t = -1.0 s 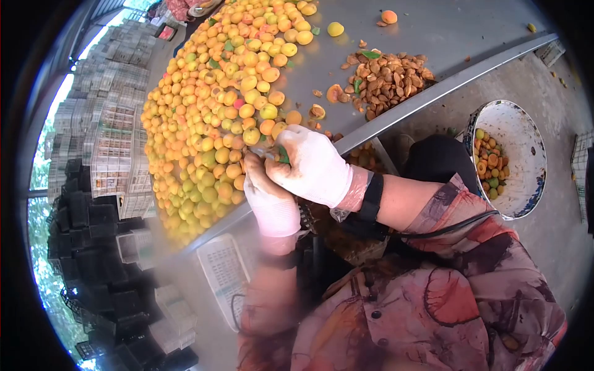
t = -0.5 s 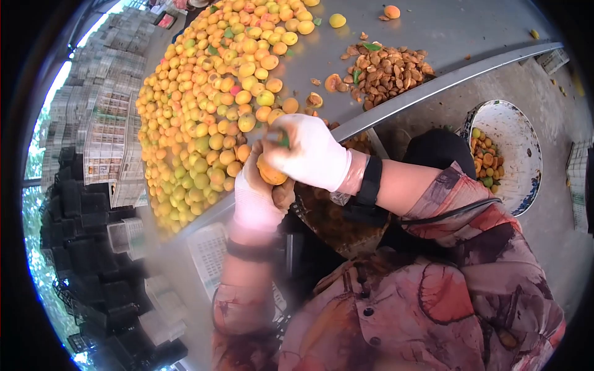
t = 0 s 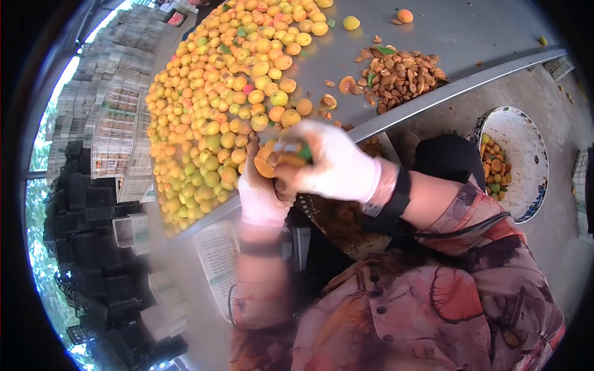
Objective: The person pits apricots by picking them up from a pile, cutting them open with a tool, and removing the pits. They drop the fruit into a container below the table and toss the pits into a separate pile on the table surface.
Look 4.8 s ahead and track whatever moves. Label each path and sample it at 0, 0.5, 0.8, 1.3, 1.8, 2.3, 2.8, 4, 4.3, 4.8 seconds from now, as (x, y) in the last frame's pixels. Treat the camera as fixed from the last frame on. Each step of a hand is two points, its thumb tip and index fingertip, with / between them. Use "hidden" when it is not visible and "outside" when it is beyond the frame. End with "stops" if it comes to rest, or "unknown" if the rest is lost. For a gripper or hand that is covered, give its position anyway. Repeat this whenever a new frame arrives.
green-handled curved knife: (295, 151) (321, 91) (325, 74) (346, 73) (339, 74) (331, 74) (302, 117) (322, 98) (314, 114) (341, 79)
orange apricot: (266, 162) (272, 165) (299, 155) (319, 148) (312, 146) (294, 154) (289, 148) (298, 122) (299, 133) (318, 92)
left hand: (241, 146)/(265, 141) (245, 150)/(276, 146) (275, 137)/(299, 136) (308, 129)/(320, 129) (300, 136)/(304, 126) (287, 144)/(295, 136) (279, 133)/(273, 122) (248, 144)/(266, 134) (281, 137)/(275, 125) (303, 149)/(304, 134)
right hand: (281, 175)/(282, 149) (320, 101)/(326, 91) (309, 88)/(299, 93) (326, 81)/(318, 82) (328, 83)/(317, 85) (313, 90)/(304, 92) (293, 131)/(285, 125) (309, 113)/(304, 118) (304, 129)/(299, 122) (330, 92)/(325, 86)

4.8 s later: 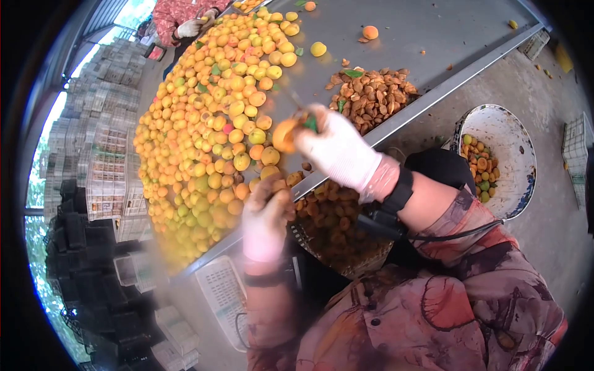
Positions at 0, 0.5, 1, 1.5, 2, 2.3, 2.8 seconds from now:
green-handled curved knife: (306, 119) (345, 63) (317, 136) (287, 144) (274, 187) (280, 187) (274, 169)
orange apricot: (286, 135) (319, 80) (314, 158) hidden hidden hidden hidden
orange apricot half: (326, 124) (328, 119) (328, 192) hidden hidden hidden hidden
yellow-orange apricot: (270, 173) (270, 173) (270, 173) (267, 175) (258, 197) (261, 195) (254, 179)
left hand: (280, 190)/(281, 175) (327, 133)/(323, 123) (312, 203)/(313, 194) (273, 180)/(262, 172) (260, 206)/(255, 181) (259, 200)/(258, 179) (260, 185)/(255, 171)
right hand: (296, 134)/(293, 127) (334, 77)/(327, 74) (318, 151)/(321, 144) (291, 158)/(293, 147) (278, 200)/(283, 187) (284, 201)/(288, 186) (273, 190)/(277, 196)

